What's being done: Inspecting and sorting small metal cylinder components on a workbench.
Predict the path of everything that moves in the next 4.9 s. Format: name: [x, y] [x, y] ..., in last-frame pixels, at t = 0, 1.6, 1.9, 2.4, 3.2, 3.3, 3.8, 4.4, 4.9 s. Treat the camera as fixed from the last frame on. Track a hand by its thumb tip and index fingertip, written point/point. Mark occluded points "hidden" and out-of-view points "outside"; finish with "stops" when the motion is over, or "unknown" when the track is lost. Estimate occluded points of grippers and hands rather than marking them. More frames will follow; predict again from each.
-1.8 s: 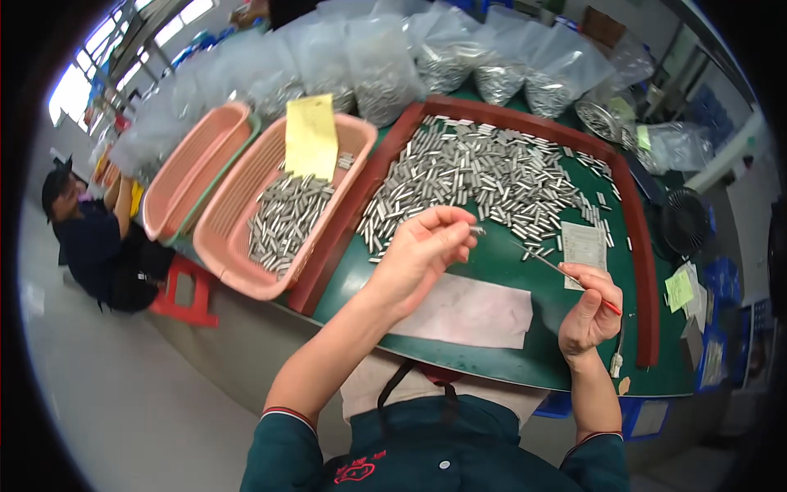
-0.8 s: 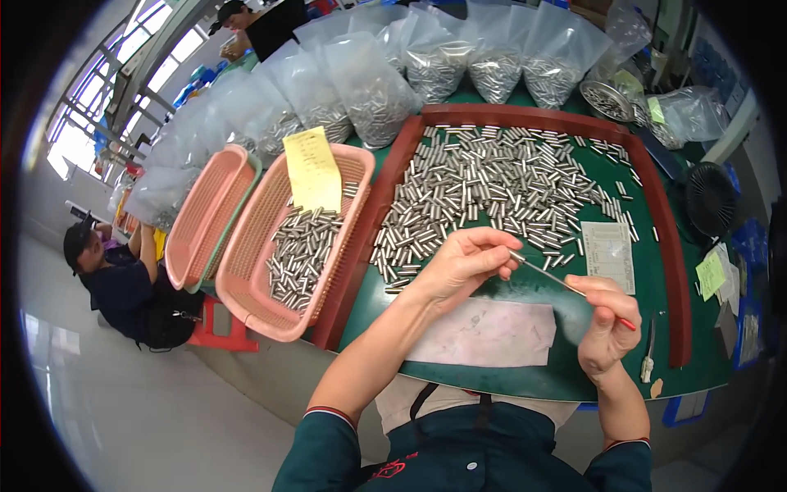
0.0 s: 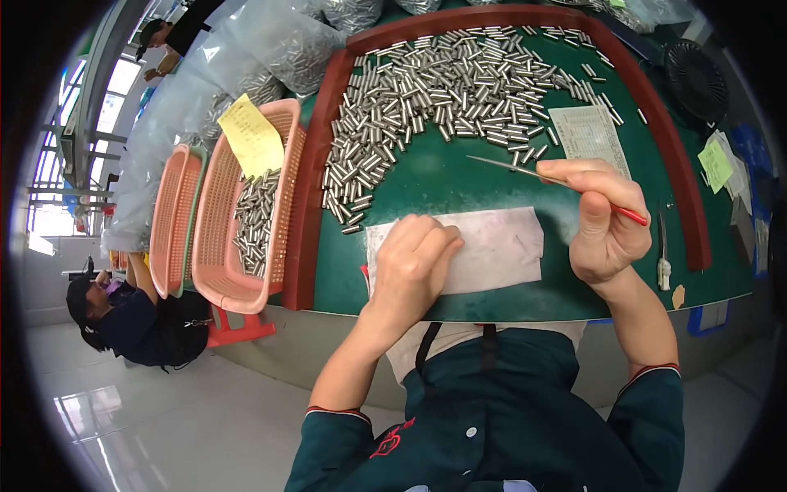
red-handled needle file: [563, 183] [541, 180] [527, 199] [527, 203] [553, 169] [557, 170] [555, 178] stops
small metal cylinder: hidden [356, 339] [331, 350] hidden hidden hidden hidden hidden hidden
small metal cylinder: hidden hidden hidden hidden hidden [446, 143] [473, 146] [477, 150] [480, 152]
left hand: [451, 245]/[451, 238] [346, 339]/[354, 348] [332, 358]/[318, 350] [239, 277]/[225, 255] [431, 141]/[434, 134] [436, 146]/[438, 138] [461, 151]/[470, 147] [467, 154]/[474, 153] [468, 156]/[476, 153]
right hand: [580, 193]/[571, 177] [588, 192]/[566, 168] [561, 209]/[546, 191] [538, 207]/[536, 198] [549, 166]/[557, 163] [547, 171]/[557, 166] [552, 204]/[559, 181] [543, 196]/[551, 178] [543, 199]/[551, 179]

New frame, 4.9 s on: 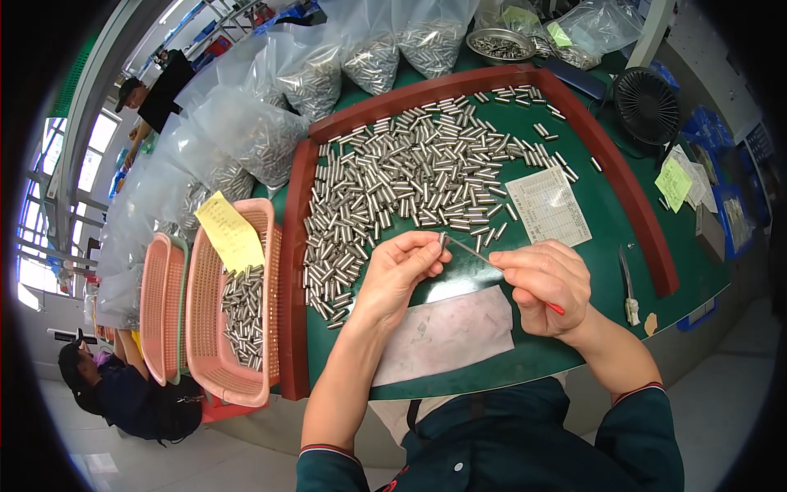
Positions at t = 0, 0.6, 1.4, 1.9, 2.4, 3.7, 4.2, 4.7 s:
red-handled needle file: [505, 272] [509, 269] [511, 274] [504, 281] [501, 273] [493, 283] [500, 277] [498, 272]
small metal cylinder: [443, 240] [445, 242] [441, 245] [434, 240] [439, 243] [439, 241] [415, 228] [433, 235]
left hand: [432, 246]/[439, 241] [438, 251]/[442, 242] [438, 254]/[447, 246] [440, 250]/[432, 244] [442, 252]/[434, 245] [444, 248]/[436, 245] [418, 237]/[408, 229] [436, 245]/[430, 236]
right hand: [501, 292]/[506, 274] [500, 284]/[513, 265] [505, 294]/[520, 269] [502, 310]/[504, 282] [497, 297]/[503, 277] [480, 311]/[494, 284] [497, 303]/[502, 279] [491, 297]/[497, 279]

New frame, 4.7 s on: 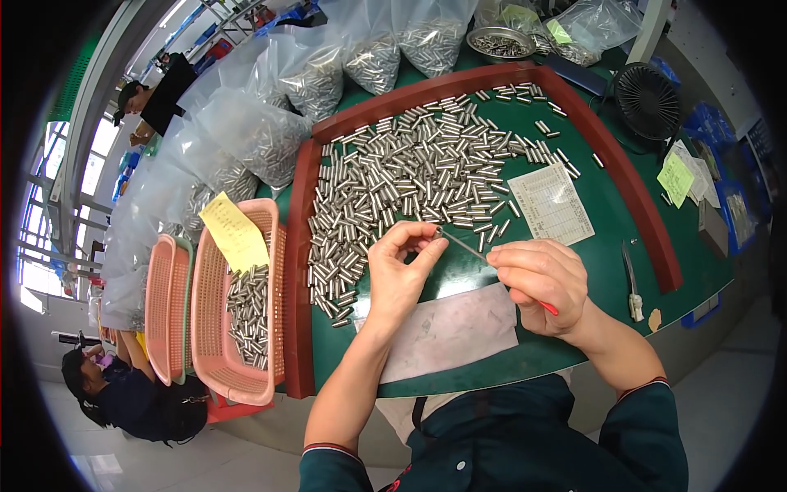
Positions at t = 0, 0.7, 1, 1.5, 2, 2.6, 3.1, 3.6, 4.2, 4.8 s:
red-handled needle file: [500, 268] [505, 268] [500, 270] [501, 264] [496, 269] [502, 290] [503, 282] [494, 277] [488, 279] [511, 269]
left hand: [439, 243]/[434, 233] [442, 248]/[437, 238] [439, 247]/[433, 238] [438, 244]/[433, 235] [441, 247]/[437, 240] [439, 246]/[431, 241] stops
right hand: [494, 293]/[500, 274] [489, 287]/[503, 267] [491, 291]/[502, 273] [497, 277]/[502, 269] [486, 286]/[496, 274] [491, 317]/[508, 290] [488, 316]/[505, 285] [479, 304]/[491, 283] [472, 313]/[484, 288] [495, 295]/[510, 274]

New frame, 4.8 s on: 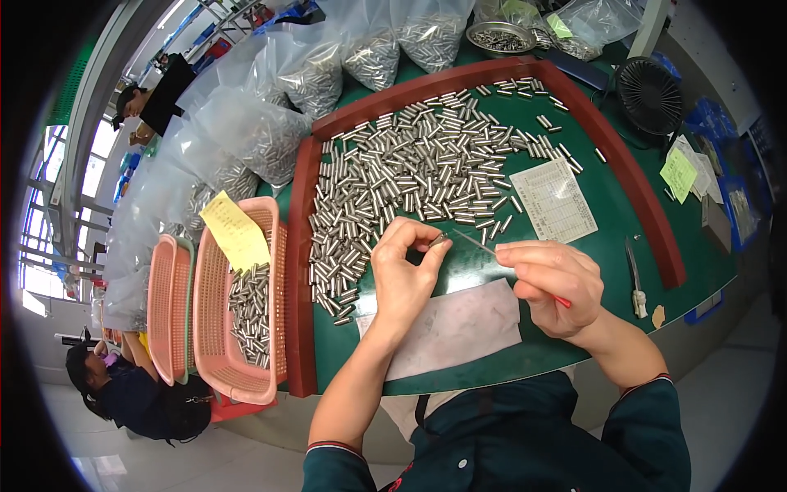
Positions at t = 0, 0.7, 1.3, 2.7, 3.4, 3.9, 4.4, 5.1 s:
red-handled needle file: [514, 266] [501, 281] [527, 265] [498, 259] [503, 262] [509, 275] [540, 280] [506, 300]
small metal cylinder: [438, 240] [442, 239] [424, 302] [410, 399] [409, 394] [389, 409] [421, 235] [429, 245]
left hand: [441, 244]/[432, 241] [446, 247]/[439, 240] [423, 308]/[412, 301] [397, 394]/[412, 405] [399, 389]/[412, 401] [371, 384]/[388, 410] [410, 214]/[414, 248] [417, 224]/[422, 256]
right hand: [498, 292]/[514, 271] [490, 314]/[506, 293] [508, 279]/[522, 259] [526, 274]/[525, 251] [528, 274]/[526, 253] [543, 299]/[542, 262] [517, 303]/[540, 287] [483, 323]/[500, 313]

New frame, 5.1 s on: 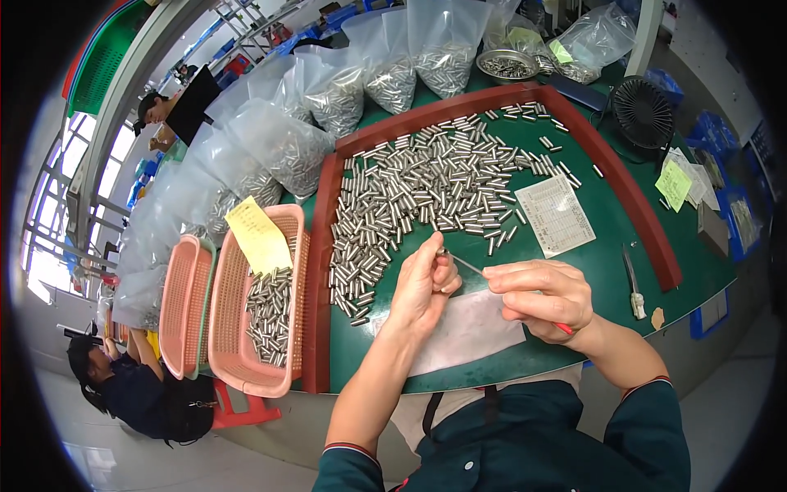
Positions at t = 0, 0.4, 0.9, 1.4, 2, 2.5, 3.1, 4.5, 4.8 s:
red-handled needle file: [509, 289] [507, 285] [501, 283] [514, 268] [530, 258] [550, 247] [525, 269] [514, 271] [521, 263]
small metal cylinder: [441, 251] [443, 249] [450, 244] [447, 239] [449, 237] [395, 220] [359, 327] hidden hidden
left hand: [431, 232]/[435, 261] [430, 232]/[436, 258] [432, 232]/[446, 256] [426, 230]/[445, 250] [440, 243]/[435, 242] [381, 224]/[386, 219] [355, 335]/[356, 319] [420, 222]/[409, 221] [446, 241]/[436, 237]
right hand: [490, 313]/[504, 298] [486, 308]/[496, 292] [482, 306]/[491, 289] [498, 283]/[509, 265] [521, 264]/[529, 251] [531, 246]/[538, 237] [521, 277]/[524, 261] [498, 274]/[508, 264] [505, 276]/[515, 260]

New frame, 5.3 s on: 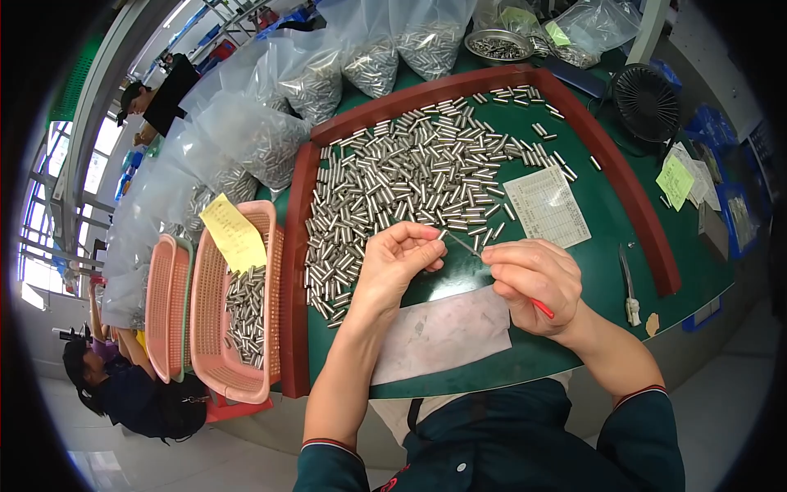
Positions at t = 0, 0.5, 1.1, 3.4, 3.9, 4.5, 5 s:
red-handled needle file: [500, 272] [495, 272] [514, 252] [488, 152] [494, 199] [500, 248] [488, 251]
small metal cylinder: [440, 235] [447, 234] [473, 221] [435, 176] [433, 200] [430, 225] [435, 227]
left hand: [436, 244]/[435, 237] [445, 245]/[441, 237] [470, 238]/[469, 230] [439, 193]/[441, 191] [433, 215]/[440, 210] [429, 231]/[437, 228] [433, 233]/[438, 230]
right hand: [481, 284]/[495, 272] [471, 289]/[487, 271] [524, 271]/[522, 251] outside [505, 203]/[492, 193] [496, 269]/[504, 246] [478, 269]/[489, 252]

